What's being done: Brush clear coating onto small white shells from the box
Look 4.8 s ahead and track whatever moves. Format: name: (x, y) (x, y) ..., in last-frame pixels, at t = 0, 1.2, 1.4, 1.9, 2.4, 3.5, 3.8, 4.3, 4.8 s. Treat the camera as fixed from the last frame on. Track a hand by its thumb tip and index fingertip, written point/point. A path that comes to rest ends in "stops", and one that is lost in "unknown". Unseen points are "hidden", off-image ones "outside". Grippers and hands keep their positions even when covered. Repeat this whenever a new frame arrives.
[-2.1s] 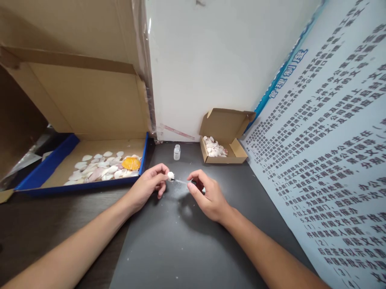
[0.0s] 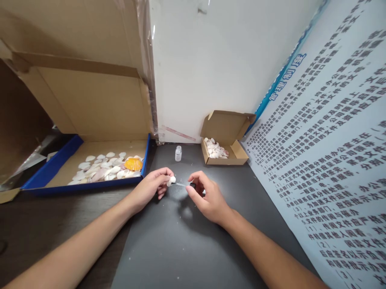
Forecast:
black bottle cap with applicator brush: (189, 185) (189, 185) (190, 184) (193, 182) (192, 182) (196, 177) (194, 179) (196, 181) (194, 182)
left hand: (173, 178)/(172, 181) (175, 178)/(170, 180) (176, 177)/(170, 180) (179, 179)/(173, 181) (174, 178)/(171, 180) (180, 178)/(176, 180) (180, 178)/(176, 182) stops
right hand: (188, 189)/(189, 185) (188, 188)/(190, 183) (190, 186)/(190, 183) (192, 184)/(193, 184) (192, 183)/(192, 184) (195, 181)/(196, 178) (193, 182)/(194, 179) stops

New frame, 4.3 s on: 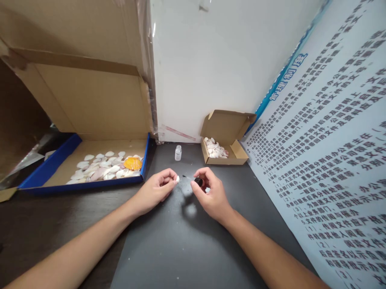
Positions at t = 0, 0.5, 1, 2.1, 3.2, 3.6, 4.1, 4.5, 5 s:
small white shell: (177, 179) (177, 180) (176, 179) (174, 180) (174, 175) (172, 173) stops
black bottle cap with applicator brush: (196, 181) (195, 182) (194, 182) (192, 183) (194, 182) (193, 180) (190, 183) stops
left hand: (182, 179)/(176, 184) (181, 180)/(176, 185) (181, 179)/(176, 184) (175, 181)/(173, 183) (177, 176)/(173, 178) (174, 174)/(169, 178) stops
right hand: (192, 184)/(195, 181) (191, 184)/(194, 181) (190, 184)/(192, 181) (189, 187)/(192, 182) (190, 185)/(192, 181) (190, 184)/(191, 185) (188, 186)/(188, 187) (187, 189)/(188, 184) (185, 191)/(194, 188)

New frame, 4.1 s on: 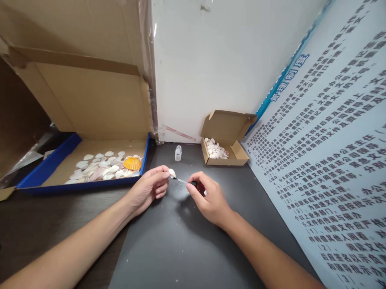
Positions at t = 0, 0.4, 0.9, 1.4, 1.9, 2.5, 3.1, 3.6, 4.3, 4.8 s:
small white shell: (172, 173) (169, 175) (170, 175) (169, 177) stops
black bottle cap with applicator brush: (190, 184) (189, 184) (189, 185) (186, 193) (189, 190) (187, 195) (188, 191) (189, 189) (188, 190) (187, 193)
right hand: (188, 186)/(188, 187) (186, 189)/(188, 184) (185, 191)/(194, 188) (183, 199)/(192, 194) (186, 196)/(195, 192) (185, 199)/(191, 194) (185, 197)/(192, 192) (186, 195)/(192, 191) (185, 195)/(192, 191) (184, 198)/(191, 193)

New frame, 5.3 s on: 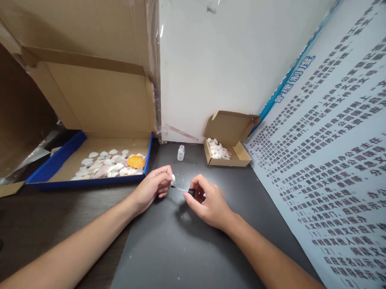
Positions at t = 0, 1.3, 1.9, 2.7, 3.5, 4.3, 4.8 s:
small white shell: (173, 179) (170, 181) (170, 183) (172, 187) (174, 183) stops
left hand: (175, 178)/(166, 180) (173, 180)/(167, 183) (173, 180)/(168, 185) (176, 183)/(171, 188) (177, 180)/(172, 185) stops
right hand: (186, 197)/(192, 193) (186, 196)/(191, 192) (189, 194)/(196, 192) (192, 191)/(198, 189) (190, 193)/(194, 191) stops

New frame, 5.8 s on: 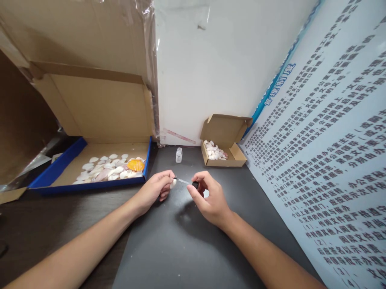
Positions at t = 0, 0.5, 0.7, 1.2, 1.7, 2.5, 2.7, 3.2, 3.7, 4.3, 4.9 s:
small white shell: (174, 182) (172, 182) (171, 179) (171, 175) (170, 175) (169, 176) (170, 176) (170, 173) (172, 174) (174, 177) (176, 177)
black bottle cap with applicator brush: (192, 184) (191, 183) (190, 185) (187, 178) (186, 183) (188, 179) (189, 177) (187, 181) (188, 184) (194, 181) (194, 181)
left hand: (175, 181)/(171, 183) (174, 178)/(169, 182) (174, 175)/(168, 181) (173, 171)/(168, 176) (171, 171)/(166, 176) (172, 172)/(165, 177) (171, 172)/(165, 178) (173, 170)/(170, 175) (175, 172)/(172, 177) (178, 176)/(174, 182) (179, 174)/(175, 182)
right hand: (190, 188)/(192, 184) (189, 187)/(191, 183) (187, 186)/(190, 183) (184, 182)/(187, 180) (181, 185)/(185, 186) (185, 176)/(187, 181) (188, 176)/(189, 181) (184, 181)/(183, 186) (188, 185)/(186, 188) (191, 182)/(190, 186) (192, 183)/(190, 186)

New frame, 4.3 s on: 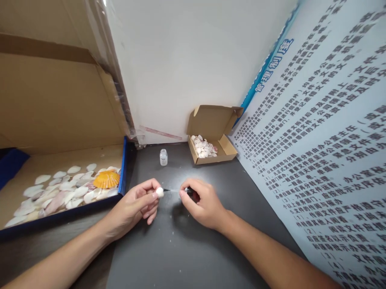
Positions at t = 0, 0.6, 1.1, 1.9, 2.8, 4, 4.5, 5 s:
black bottle cap with applicator brush: (184, 190) (184, 190) (182, 195) (184, 191) (184, 201) (184, 189) stops
right hand: (181, 193)/(180, 198) (181, 194)/(180, 197) (180, 196)/(178, 198) (182, 192)/(183, 198) (179, 202)/(186, 206) (182, 188)/(183, 194) stops

